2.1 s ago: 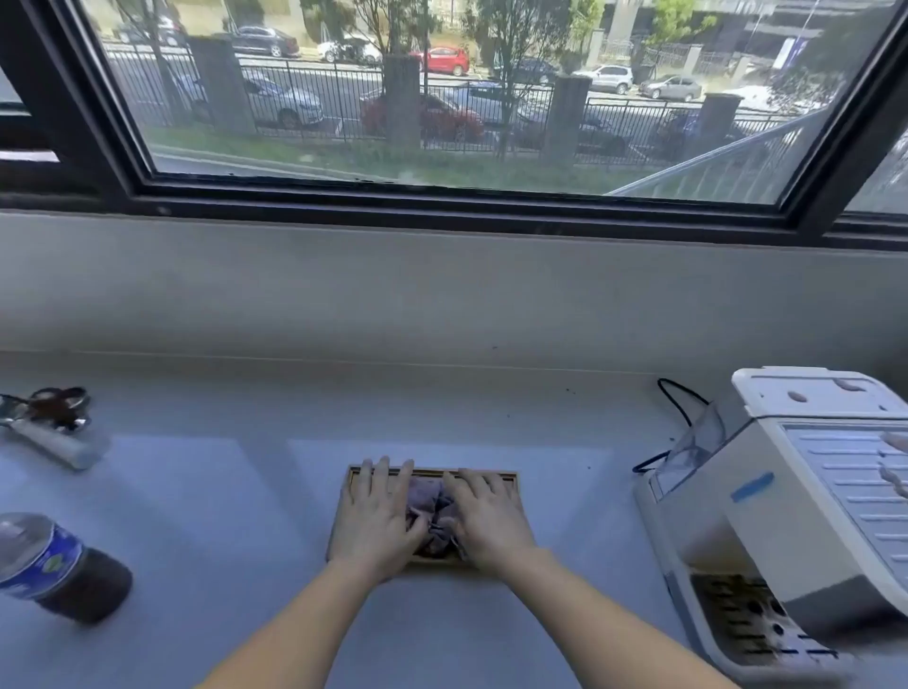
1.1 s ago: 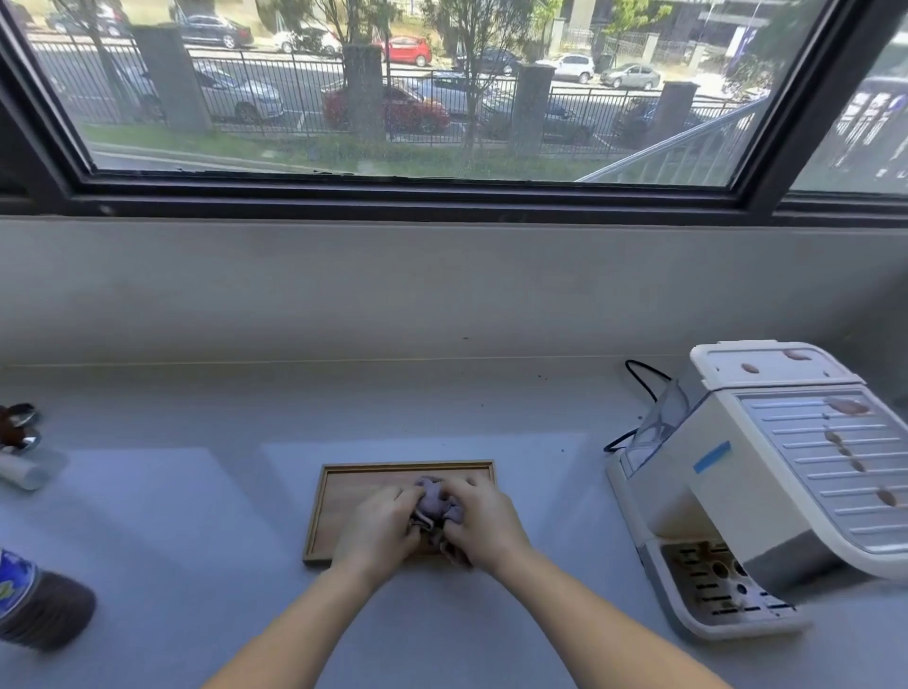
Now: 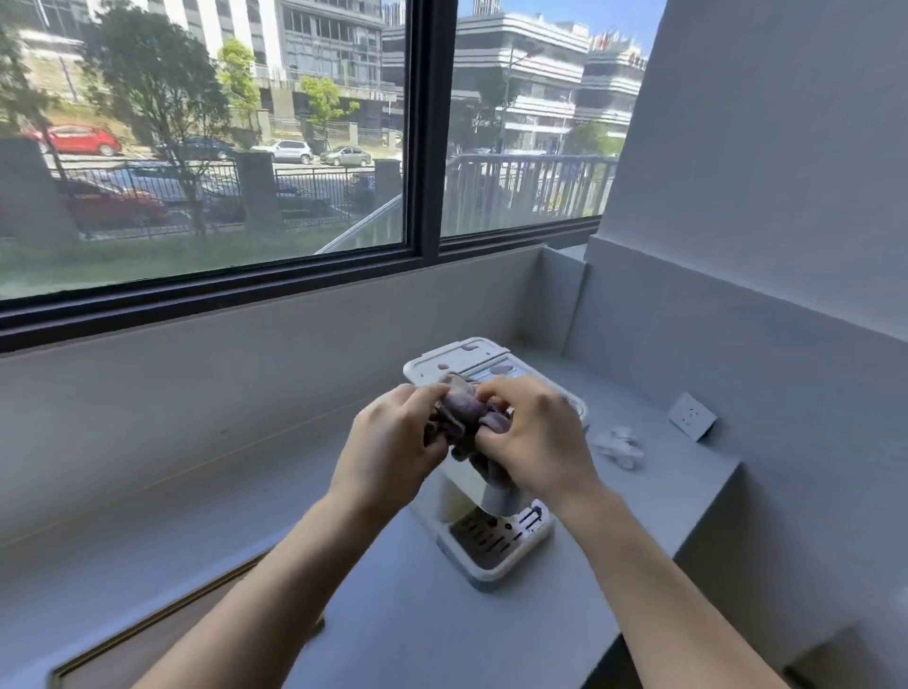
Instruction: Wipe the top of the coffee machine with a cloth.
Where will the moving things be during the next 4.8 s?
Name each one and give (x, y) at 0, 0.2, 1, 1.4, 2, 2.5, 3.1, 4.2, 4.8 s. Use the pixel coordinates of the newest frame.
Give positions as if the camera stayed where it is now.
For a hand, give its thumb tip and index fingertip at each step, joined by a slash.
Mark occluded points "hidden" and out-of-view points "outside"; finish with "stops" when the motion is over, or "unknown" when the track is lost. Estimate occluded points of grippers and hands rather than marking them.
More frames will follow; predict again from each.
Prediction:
grey-purple cleaning cloth: (465, 416) (558, 386) (575, 397) (564, 422) (556, 420) (546, 408) (570, 381) (536, 404) (530, 392)
left hand: (437, 442)/(447, 395) (528, 395)/(531, 358) (547, 420)/(517, 401) (527, 435)/(489, 421) (520, 435)/(499, 420) (519, 434)/(498, 420) (518, 435)/(501, 421) (518, 436)/(505, 426) (521, 434)/(509, 432)
right hand: (486, 433)/(474, 400) (573, 396)/(563, 367) (578, 377)/(550, 356) (569, 413)/(544, 398) (555, 419)/(541, 405) (540, 428)/(528, 417) (557, 371)/(547, 347) (547, 407)/(525, 401) (538, 396)/(521, 390)

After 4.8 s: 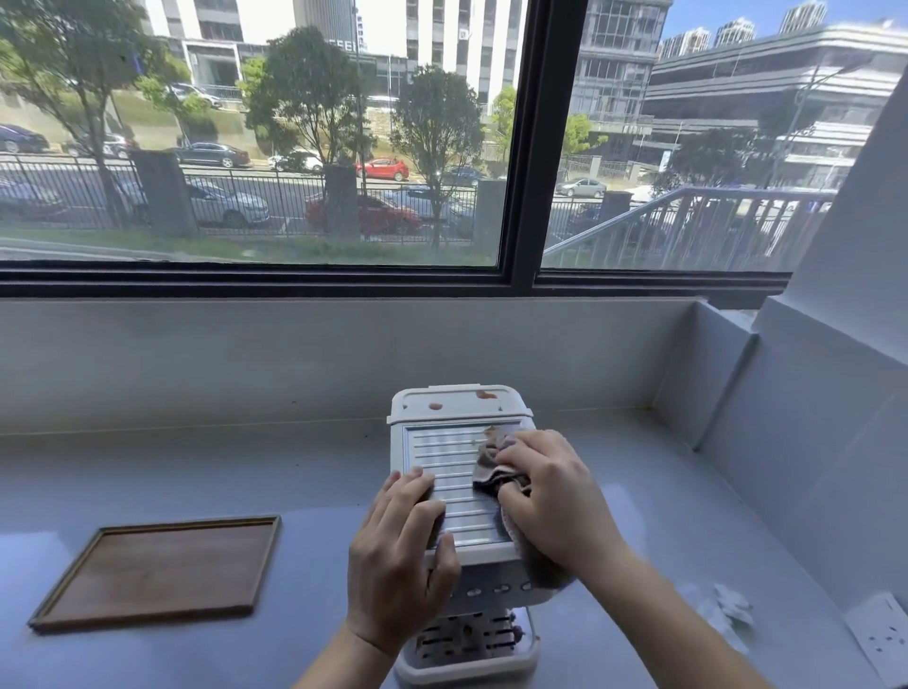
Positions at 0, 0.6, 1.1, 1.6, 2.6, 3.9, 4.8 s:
grey-purple cleaning cloth: (504, 475) (517, 465) (496, 486) (481, 469) (509, 411) (508, 450) (487, 390)
left hand: (440, 521)/(442, 512) (439, 522)/(442, 510) (440, 521)/(443, 510) (438, 520)/(441, 511) (480, 485)/(455, 481) (462, 485)/(448, 447) (481, 483)/(443, 428)
right hand: (510, 484)/(495, 467) (521, 467)/(509, 454) (482, 517)/(486, 484) (485, 474)/(471, 462) (502, 416)/(504, 396) (501, 440)/(493, 426) (494, 387)/(491, 391)

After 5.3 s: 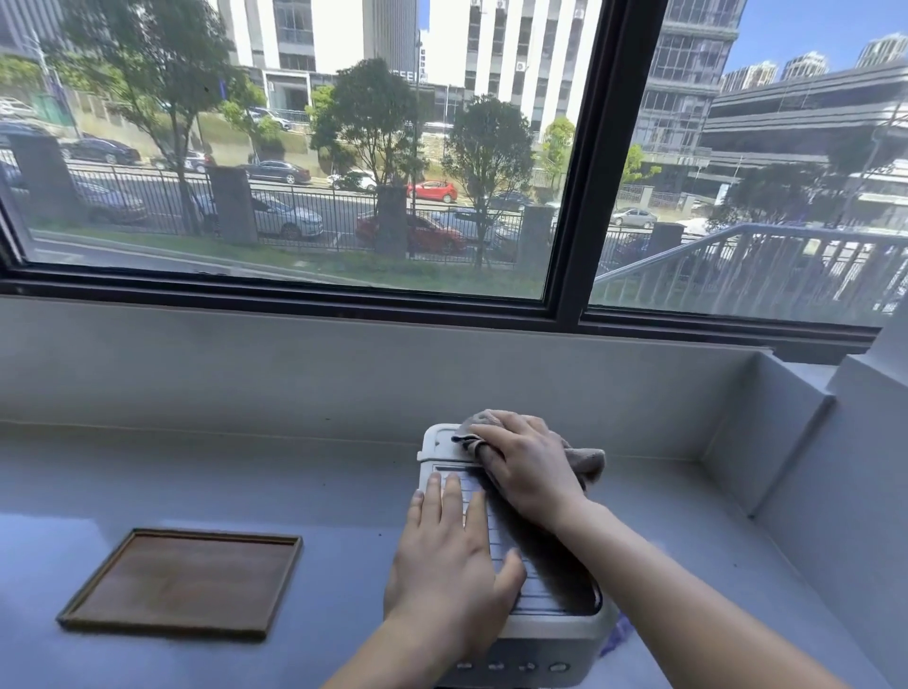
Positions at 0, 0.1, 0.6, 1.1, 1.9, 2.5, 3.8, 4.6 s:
grey-purple cleaning cloth: (504, 445) (496, 444) (506, 449) (483, 441) (521, 437) (512, 502) (470, 466) (493, 577)
left hand: (515, 543)/(473, 472) (516, 543)/(474, 470) (514, 544)/(472, 471) (514, 546)/(469, 475) (514, 550)/(457, 452) (519, 521)/(531, 467) (465, 477)/(473, 449) (486, 609)/(497, 566)
right hand: (481, 444)/(468, 428) (466, 444)/(456, 428) (470, 427)/(461, 416) (458, 448)/(441, 436) (531, 392)/(530, 381) (543, 502)/(536, 462) (529, 508)/(527, 488) (546, 513)/(526, 503)

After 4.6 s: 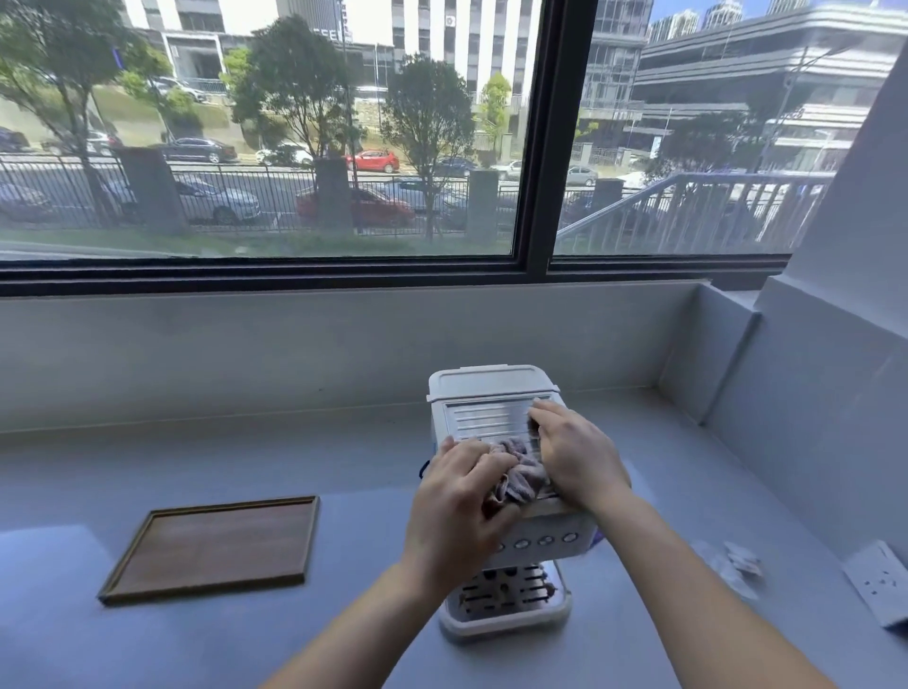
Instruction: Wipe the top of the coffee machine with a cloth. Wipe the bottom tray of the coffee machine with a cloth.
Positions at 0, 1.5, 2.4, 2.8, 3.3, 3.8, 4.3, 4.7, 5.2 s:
grey-purple cleaning cloth: (514, 475) (458, 583) outside (632, 667) (618, 585) (577, 584) (578, 607) (578, 614) (552, 588)
left hand: (511, 499)/(515, 466) (452, 577)/(460, 573) (597, 653)/(614, 640) (512, 485)/(503, 466) (519, 470)/(513, 447) (516, 470)/(513, 449) (500, 465)/(491, 429) (485, 617)/(431, 581) (487, 620)/(433, 579)
right hand: (545, 427)/(527, 423) (575, 430)/(562, 417) (566, 672)/(577, 615) (618, 662)/(626, 625) (602, 586)/(612, 549) (579, 607)/(571, 565) (582, 624)/(572, 584) (572, 641)/(571, 601) (558, 615)/(543, 589)

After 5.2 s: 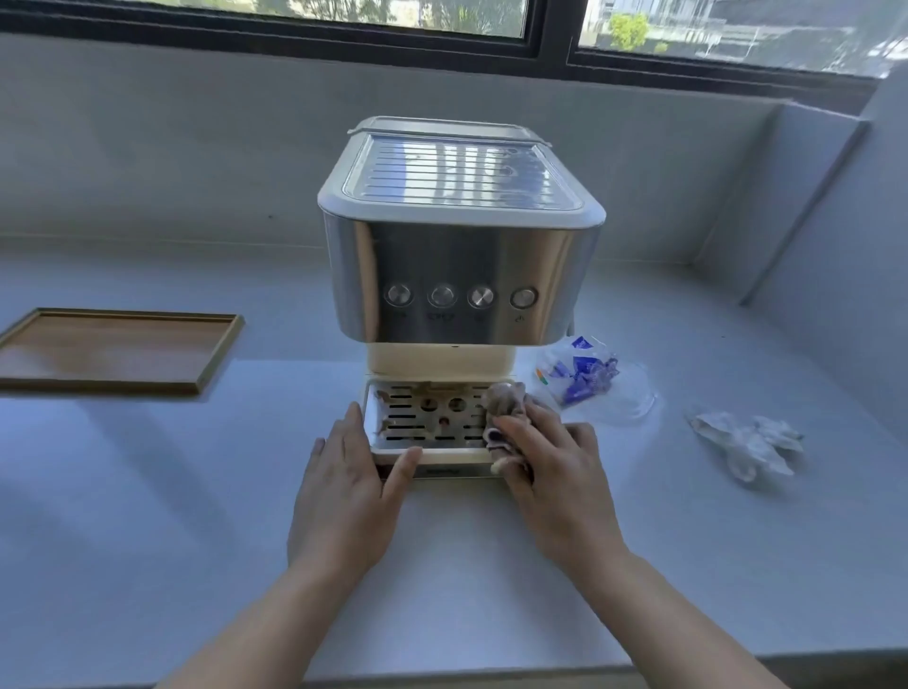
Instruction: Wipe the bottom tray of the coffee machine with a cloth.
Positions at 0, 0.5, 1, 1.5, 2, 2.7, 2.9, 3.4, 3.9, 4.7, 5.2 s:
grey-purple cleaning cloth: (505, 423) (511, 423) (495, 396) (474, 410) (455, 385) (468, 402) (457, 416) (469, 411) (466, 430) (452, 417) (414, 432)
left hand: (408, 446)/(350, 400) (409, 448)/(350, 402) (410, 447)/(350, 401) (410, 447)/(352, 400) (411, 449)/(352, 398) (411, 449)/(354, 399) (410, 447)/(354, 399) (410, 447)/(354, 401) (411, 449)/(352, 399) (409, 449)/(345, 397) (440, 500)/(406, 394)
right hand: (508, 456)/(492, 424) (515, 448)/(501, 416) (505, 416)/(486, 393) (493, 451)/(464, 428) (466, 398)/(441, 376) (482, 422)/(460, 403) (475, 440)/(446, 429) (463, 446)/(455, 413) (488, 451)/(459, 424) (468, 438)/(441, 422) (428, 458)/(404, 422)

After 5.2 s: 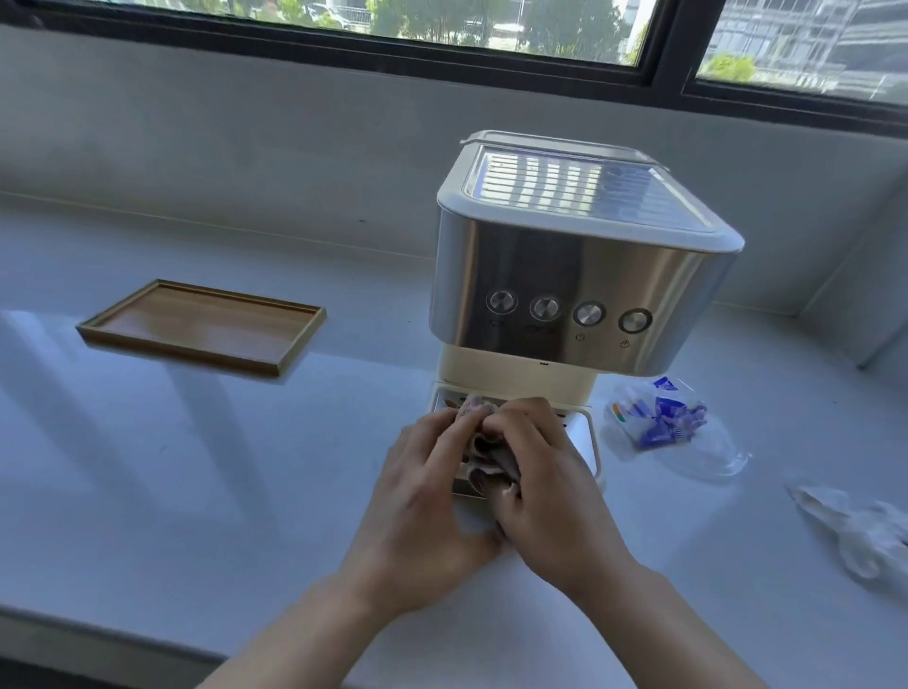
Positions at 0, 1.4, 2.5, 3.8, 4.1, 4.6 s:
grey-purple cleaning cloth: (485, 446) (480, 455) (446, 385) (445, 521) (580, 545) (641, 529)
left hand: (504, 524)/(482, 406) (481, 495)/(477, 470) (460, 404)/(448, 407) (451, 561)/(453, 546) (617, 628)/(572, 559) (502, 448)/(480, 408)
right hand: (494, 477)/(476, 434) (525, 483)/(525, 445) (523, 479)/(525, 442) (532, 475)/(525, 439) (637, 512)/(612, 484) (637, 575)/(638, 512)

